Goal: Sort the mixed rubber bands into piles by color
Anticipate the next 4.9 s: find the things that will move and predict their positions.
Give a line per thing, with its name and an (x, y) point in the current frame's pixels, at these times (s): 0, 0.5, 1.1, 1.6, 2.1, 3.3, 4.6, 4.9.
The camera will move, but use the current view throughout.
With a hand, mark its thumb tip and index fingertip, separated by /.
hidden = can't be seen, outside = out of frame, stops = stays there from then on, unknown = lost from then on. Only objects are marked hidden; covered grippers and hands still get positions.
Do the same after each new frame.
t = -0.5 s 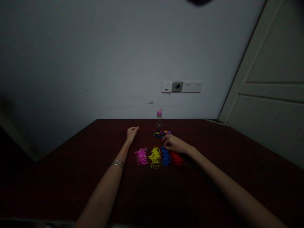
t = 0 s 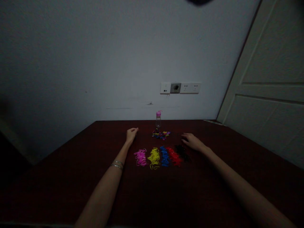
left hand: (139, 128)/(138, 131) (146, 131)/(145, 132) (159, 137)/(160, 136) (158, 136)/(159, 137) (161, 133)/(161, 134) (141, 128)/(143, 132) stops
right hand: (182, 140)/(180, 137) (185, 140)/(185, 136) (185, 140)/(185, 137) (185, 140)/(185, 137) (186, 140)/(185, 137) (186, 140)/(185, 137) (179, 134)/(176, 133) (174, 133)/(171, 131)

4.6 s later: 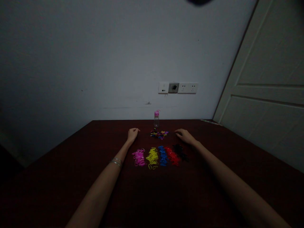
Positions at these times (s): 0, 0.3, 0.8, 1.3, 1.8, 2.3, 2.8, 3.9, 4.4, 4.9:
red rubber band: hidden hidden hidden (171, 132) (171, 130) (166, 130) (166, 132) (165, 145) (166, 146) hidden
left hand: (137, 130)/(140, 131) (137, 130)/(140, 132) (137, 130)/(140, 132) (138, 130)/(140, 132) (138, 130)/(140, 132) (160, 134)/(159, 132) (164, 132)/(159, 137) (146, 130)/(146, 130) stops
right hand: (177, 134)/(174, 132) (172, 133)/(169, 131) (171, 132)/(170, 133) (172, 132)/(172, 133) (174, 133)/(173, 132) (169, 129)/(167, 131) (169, 132)/(168, 133) (169, 144)/(165, 146) (172, 145)/(166, 149) (178, 138)/(173, 135)

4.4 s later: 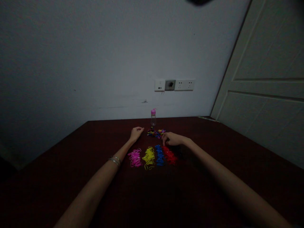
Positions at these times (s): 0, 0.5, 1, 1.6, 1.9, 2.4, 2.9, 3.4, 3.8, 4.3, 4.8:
pink rubber band: hidden hidden hidden (147, 133) (147, 132) (146, 133) (135, 144) hidden hidden hidden hidden
left hand: (144, 129)/(144, 130) (143, 130)/(144, 131) (145, 135)/(146, 135) (146, 135)/(147, 135) (146, 133)/(147, 134) (144, 133)/(145, 135) (130, 144)/(133, 146) (133, 142)/(132, 144) (128, 128)/(129, 133) (126, 125)/(129, 128) (122, 126)/(126, 128)
right hand: (169, 143)/(164, 147) (175, 136)/(171, 133) (179, 136)/(176, 132) (179, 136)/(176, 133) (179, 136)/(176, 133) (179, 136)/(176, 133) (179, 136)/(177, 133) (179, 135)/(177, 133) (179, 135)/(177, 132) (179, 135)/(176, 132) (177, 133)/(174, 131)

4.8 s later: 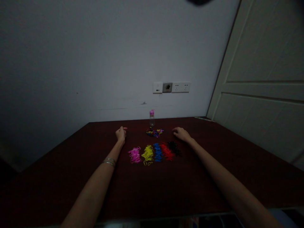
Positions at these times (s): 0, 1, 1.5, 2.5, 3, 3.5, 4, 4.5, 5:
pink rubber band: hidden (163, 131) (164, 129) (158, 130) (139, 145) hidden hidden hidden hidden
left hand: (122, 127)/(126, 128) (125, 127)/(129, 130) (125, 127)/(128, 130) (126, 127)/(130, 130) (126, 128)/(130, 130) (126, 127)/(130, 131) (132, 128)/(133, 131) (141, 129)/(141, 129) (146, 130)/(147, 130)
right hand: (175, 133)/(172, 131) (164, 132)/(163, 131) (165, 131)/(164, 131) (161, 131)/(160, 132) (143, 146)/(142, 146) (161, 135)/(157, 133) (177, 136)/(175, 134) stops

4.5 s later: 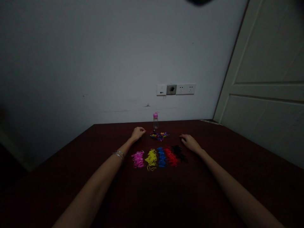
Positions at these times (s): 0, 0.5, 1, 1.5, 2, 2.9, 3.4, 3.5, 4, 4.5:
red rubber band: hidden hidden (151, 132) (151, 132) (162, 139) (162, 143) (163, 144) (165, 144) (167, 146) (167, 147)
left hand: (145, 131)/(145, 132) (149, 133)/(151, 132) (150, 133)/(151, 133) (150, 132)/(150, 132) (161, 140)/(162, 140) (161, 143)/(162, 142) (162, 143)/(163, 144) (163, 144)/(164, 145) (164, 145)/(167, 146) (164, 144)/(167, 145)

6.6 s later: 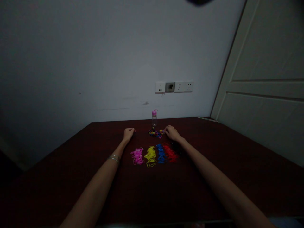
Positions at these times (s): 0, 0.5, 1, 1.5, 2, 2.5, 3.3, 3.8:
pink rubber band: (164, 132) (140, 148) hidden hidden hidden hidden hidden hidden
black rubber band: hidden hidden hidden hidden hidden (151, 135) (155, 134) (173, 141)
left hand: (134, 130)/(135, 132) (134, 130)/(136, 132) (134, 130)/(136, 132) (135, 130)/(136, 133) (146, 135)/(147, 134) (149, 136)/(150, 135) (153, 135)/(154, 136) (170, 141)/(172, 142)
right hand: (165, 131)/(164, 132) (142, 145)/(141, 146) (160, 135)/(157, 134) (178, 136)/(176, 134) stops

